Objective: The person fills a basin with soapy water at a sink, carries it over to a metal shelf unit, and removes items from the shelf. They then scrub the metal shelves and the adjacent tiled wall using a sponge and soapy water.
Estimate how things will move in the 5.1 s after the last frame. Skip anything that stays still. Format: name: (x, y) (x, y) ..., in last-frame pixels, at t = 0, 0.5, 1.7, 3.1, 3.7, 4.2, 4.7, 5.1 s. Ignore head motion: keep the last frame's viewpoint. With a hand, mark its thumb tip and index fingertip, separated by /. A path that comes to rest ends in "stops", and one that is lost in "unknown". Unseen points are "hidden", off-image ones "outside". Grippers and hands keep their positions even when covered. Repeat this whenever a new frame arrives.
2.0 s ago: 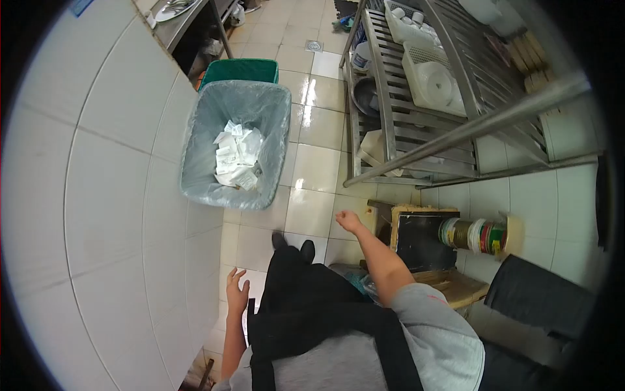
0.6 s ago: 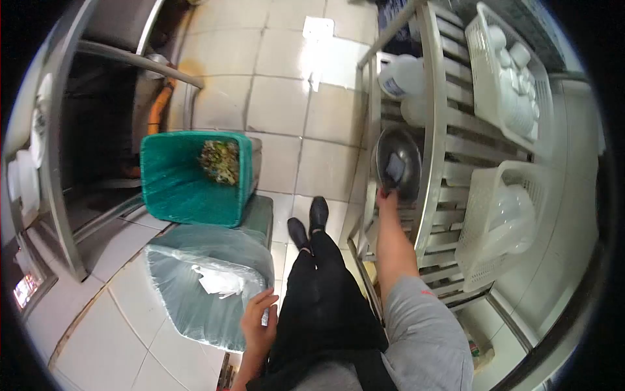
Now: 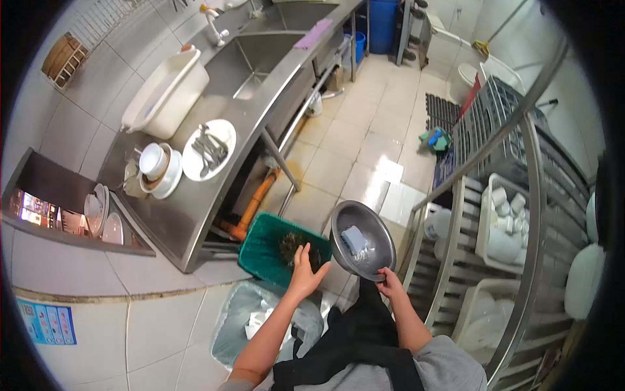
round metal basin: (362, 240) (329, 118) (247, 54) (236, 54) (237, 52) (228, 51) (230, 59) (230, 59)
light blue sponge: (354, 239) (325, 106) (243, 52) (233, 54) (235, 51) (225, 51) (226, 58) (227, 59)
white square bowl: hidden hidden (239, 42) (239, 42) (239, 42) (239, 42) (244, 54) (248, 62)
left hand: (328, 265)/(305, 244) (322, 145)/(327, 148) (248, 57)/(250, 57) (241, 53)/(243, 54) (243, 51)/(244, 53) (230, 53)/(231, 54) (231, 60)/(234, 61) (232, 61)/(233, 61)
right hand: (380, 270)/(380, 270) (369, 106)/(376, 121) (231, 34)/(226, 34) (226, 40)/(223, 40) (232, 40)/(232, 42) (275, 69)/(280, 68) (279, 121)/(279, 122) (268, 92)/(264, 95)

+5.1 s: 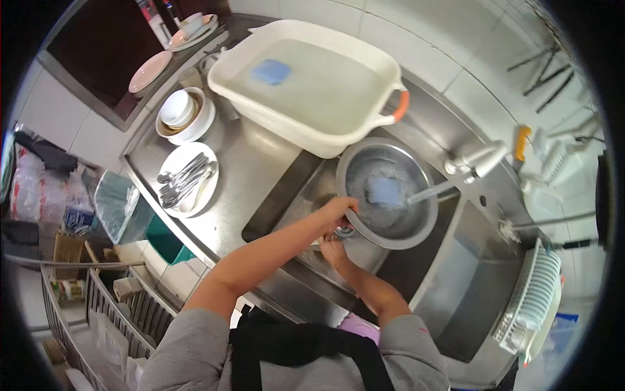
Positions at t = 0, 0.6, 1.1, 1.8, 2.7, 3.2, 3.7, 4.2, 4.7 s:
round metal basin: (387, 194) (381, 205) (355, 203) (334, 229) (319, 234) (310, 227) (304, 228) (310, 244) (319, 245)
light blue sponge: (384, 191) (371, 198) (358, 209) (336, 226) (312, 218) (320, 220) (313, 230) (320, 249) (321, 251)
white square bowl: (318, 244) (376, 172) (312, 92) (398, 167) (391, 156) (319, 97) (323, 111) (318, 229) (254, 158)
left hand: (355, 206)/(355, 208) (352, 207)/(351, 211) (336, 215)/(334, 218) (296, 239)/(298, 241) (283, 255)/(282, 257) (275, 249)/(274, 252) (267, 254)/(267, 255) (275, 262)/(277, 264) (278, 268)/(279, 269)
right hand: (326, 245)/(325, 237) (446, 184)/(456, 150) (350, 97)/(351, 93) (442, 174)/(435, 163) (459, 160)/(466, 117) (353, 92)/(353, 83) (365, 104)/(365, 91) (352, 214)/(345, 192) (278, 152)/(278, 151)

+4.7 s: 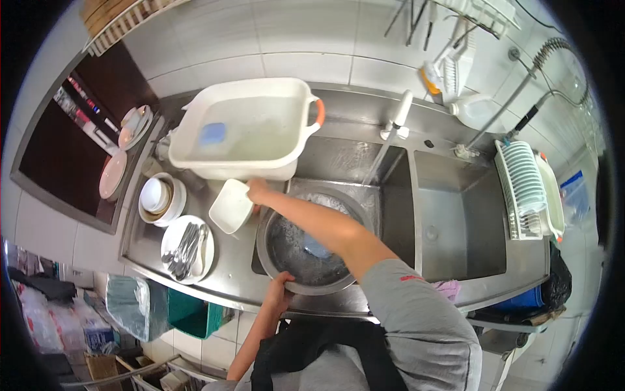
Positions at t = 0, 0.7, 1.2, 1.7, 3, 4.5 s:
round metal basin: (312, 241) (289, 265) (192, 370) outside (72, 331) (52, 254)
light blue sponge: (316, 245) (279, 267) (179, 371) outside (71, 326) (54, 250)
left hand: (291, 275)/(293, 275) (285, 320)/(288, 316) outside outside (79, 347)/(79, 345) (52, 268)/(53, 267)
right hand: (248, 193)/(248, 193) (395, 138)/(401, 121) (392, 150)/(394, 141) (211, 314)/(201, 309) (67, 256)/(61, 254) (56, 255)/(54, 253)

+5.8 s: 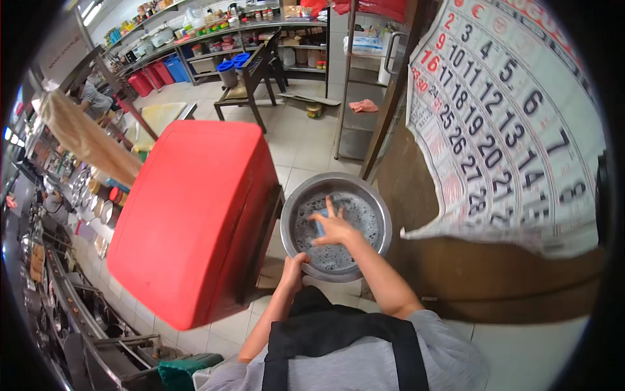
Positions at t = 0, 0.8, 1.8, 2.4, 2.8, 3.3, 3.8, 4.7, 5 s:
round metal basin: (336, 227) (318, 112) (298, 81) (317, 102) (323, 122) stops
light blue sponge: (323, 221) (319, 106) (300, 77) (356, 87) stops
flat cardboard sheets: (311, 100) (311, 100) (311, 100) (311, 100) (311, 100) (311, 100) (311, 98) (298, 77) (292, 64)
left hand: (308, 258)/(309, 256) (303, 125)/(303, 126) (281, 84)/(282, 85) (301, 100)/(302, 102) (310, 119)/(311, 121) (314, 118)/(314, 122) (302, 95)/(299, 98) (288, 73)/(287, 74) (289, 67)/(288, 68)
right hand: (318, 243)/(311, 217) (314, 107)/(320, 103) (297, 77)/(302, 77) (353, 86)/(359, 87) (354, 89)/(357, 88) stops

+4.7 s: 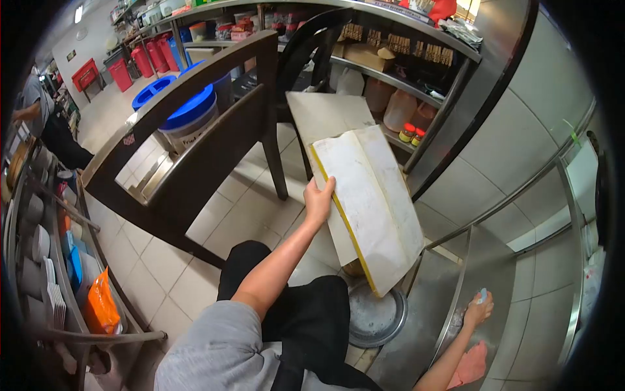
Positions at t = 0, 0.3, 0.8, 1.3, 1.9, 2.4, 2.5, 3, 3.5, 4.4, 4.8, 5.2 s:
light blue sponge: (482, 297) (483, 296) (483, 295) (483, 294) (488, 273) (478, 252) (494, 287) (534, 318) (522, 329) (527, 378) hidden hidden
flat cardboard sheets: (361, 195) (360, 149) (366, 164) (431, 150) hidden hidden hidden hidden hidden hidden hidden hidden
left hand: (332, 177)/(329, 175) (345, 172)/(340, 172) (341, 204)/(344, 187) (418, 176)/(421, 161) (406, 242)/(425, 232) (387, 282)/(401, 276) (401, 290)/(415, 286) (381, 299)/(384, 300) (387, 315)/(402, 318) (373, 321)/(386, 321) stops
right hand: (479, 296)/(489, 293) (480, 295)/(490, 292) (480, 294)/(490, 291) (480, 293)/(490, 290) (486, 275)/(493, 273) (481, 260)/(484, 256) (492, 290)/(493, 286) (526, 327)/(531, 324) (519, 334)/(528, 328) (520, 371)/(528, 376) unknown

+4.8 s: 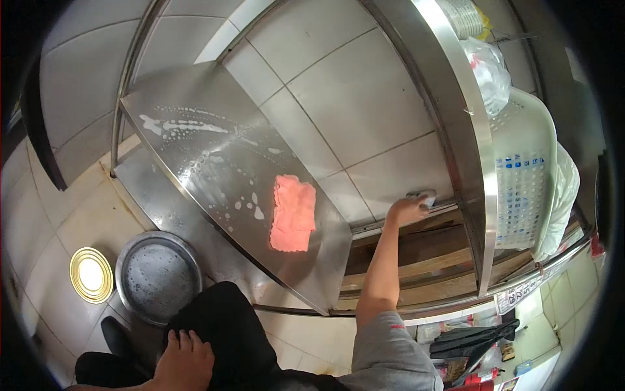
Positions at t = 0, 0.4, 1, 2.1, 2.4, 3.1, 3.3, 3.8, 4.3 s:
light blue sponge: (423, 200) (397, 91) (400, 168) (297, 198) (347, 227) (291, 203) (253, 205) (219, 189) (282, 249)
pink cloth: (293, 213) (293, 213) (293, 213) (284, 211) (244, 195) (203, 161) (189, 149) (175, 131) (168, 115)
left hand: (199, 365)/(203, 343) (191, 353)/(194, 333) (178, 357)/(182, 335) (291, 220)/(292, 193) (276, 220)/(276, 188) (228, 174)/(236, 158) (203, 160)/(214, 145) (185, 140)/(195, 130) (178, 126)/(187, 110)
right hand: (425, 192)/(426, 184) (380, 107)/(391, 94) (386, 172)/(396, 165) (293, 203)/(301, 190) (333, 219)/(337, 213) (294, 210)/(299, 200) (258, 214)/(259, 196) (216, 205)/(227, 182) (296, 261)/(300, 241)

